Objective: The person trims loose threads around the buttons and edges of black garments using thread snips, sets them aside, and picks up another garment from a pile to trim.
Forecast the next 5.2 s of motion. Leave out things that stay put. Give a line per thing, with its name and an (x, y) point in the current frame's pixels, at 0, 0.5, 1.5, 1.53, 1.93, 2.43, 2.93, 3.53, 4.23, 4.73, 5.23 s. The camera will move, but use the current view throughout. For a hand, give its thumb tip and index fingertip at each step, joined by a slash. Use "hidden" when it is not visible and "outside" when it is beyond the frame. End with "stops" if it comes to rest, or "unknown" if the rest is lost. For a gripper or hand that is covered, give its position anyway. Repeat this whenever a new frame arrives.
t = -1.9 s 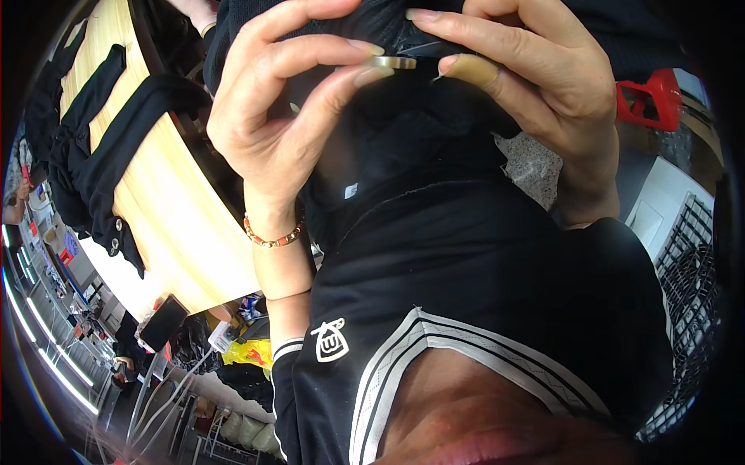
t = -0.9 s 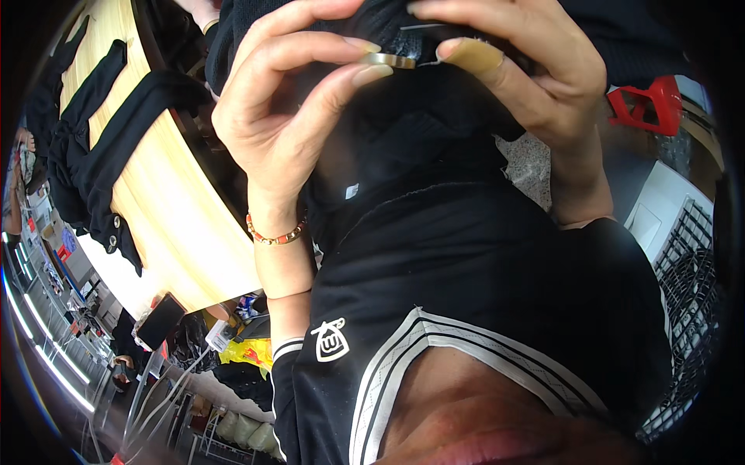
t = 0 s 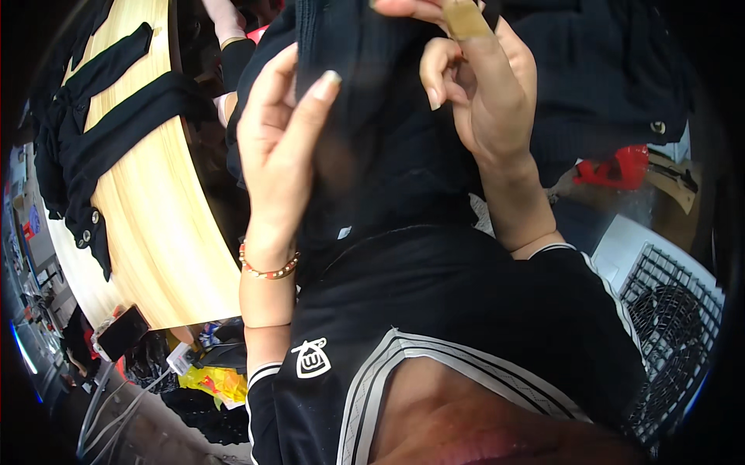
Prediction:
black thread snips: (451, 50) (404, 12) (401, 49) (402, 49) (397, 35) outside (405, 70) (429, 42) (416, 67) (345, 126) (337, 119)
black knit cardigan with metal buttons: (372, 99) (355, 120) (367, 117) (368, 118) (365, 122) (377, 120) (350, 139) (351, 141) (353, 151) (331, 172) (332, 175)
left hand: (326, 84)/(309, 37) (315, 94)/(331, 49) (324, 74)/(338, 48) (324, 73)/(339, 48) (329, 67)/(350, 46) (313, 111)/(322, 76) (296, 104)/(315, 78) (282, 149)/(285, 109) (285, 147)/(284, 104) (288, 154)/(285, 114) (282, 154)/(278, 117)
right hand: (438, 9)/outside (355, 39)/(339, 19) (390, 72)/(374, 30) (390, 72)/(376, 29) (391, 53)/(384, 11) outside (363, 100)/(358, 25) (389, 64)/(404, 38) (370, 84)/(378, 32) (343, 140)/(312, 106) (348, 135)/(317, 107)

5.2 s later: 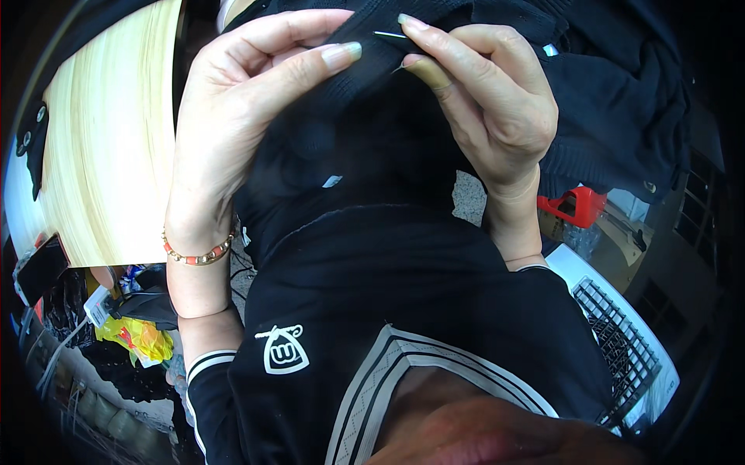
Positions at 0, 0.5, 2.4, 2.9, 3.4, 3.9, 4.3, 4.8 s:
black thread snips: (413, 44) (467, 42) (531, 43) (510, 69) (476, 64) (485, 82) (477, 72) (538, 119)
black knit cardigan with metal buttons: (367, 105) (354, 103) (374, 100) (371, 58) (341, 48) (333, 54) (337, 56) outside
left hand: (318, 57)/(326, 18) (237, 94)/(258, 65) unknown
right hand: (407, 69)/(410, 19) (412, 26)/outside (511, 62)/(520, 10) (481, 59)/(483, 27) (447, 66)/(459, 27) (443, 80)/(461, 39) (439, 74)/(457, 32) (494, 111)/(518, 62)

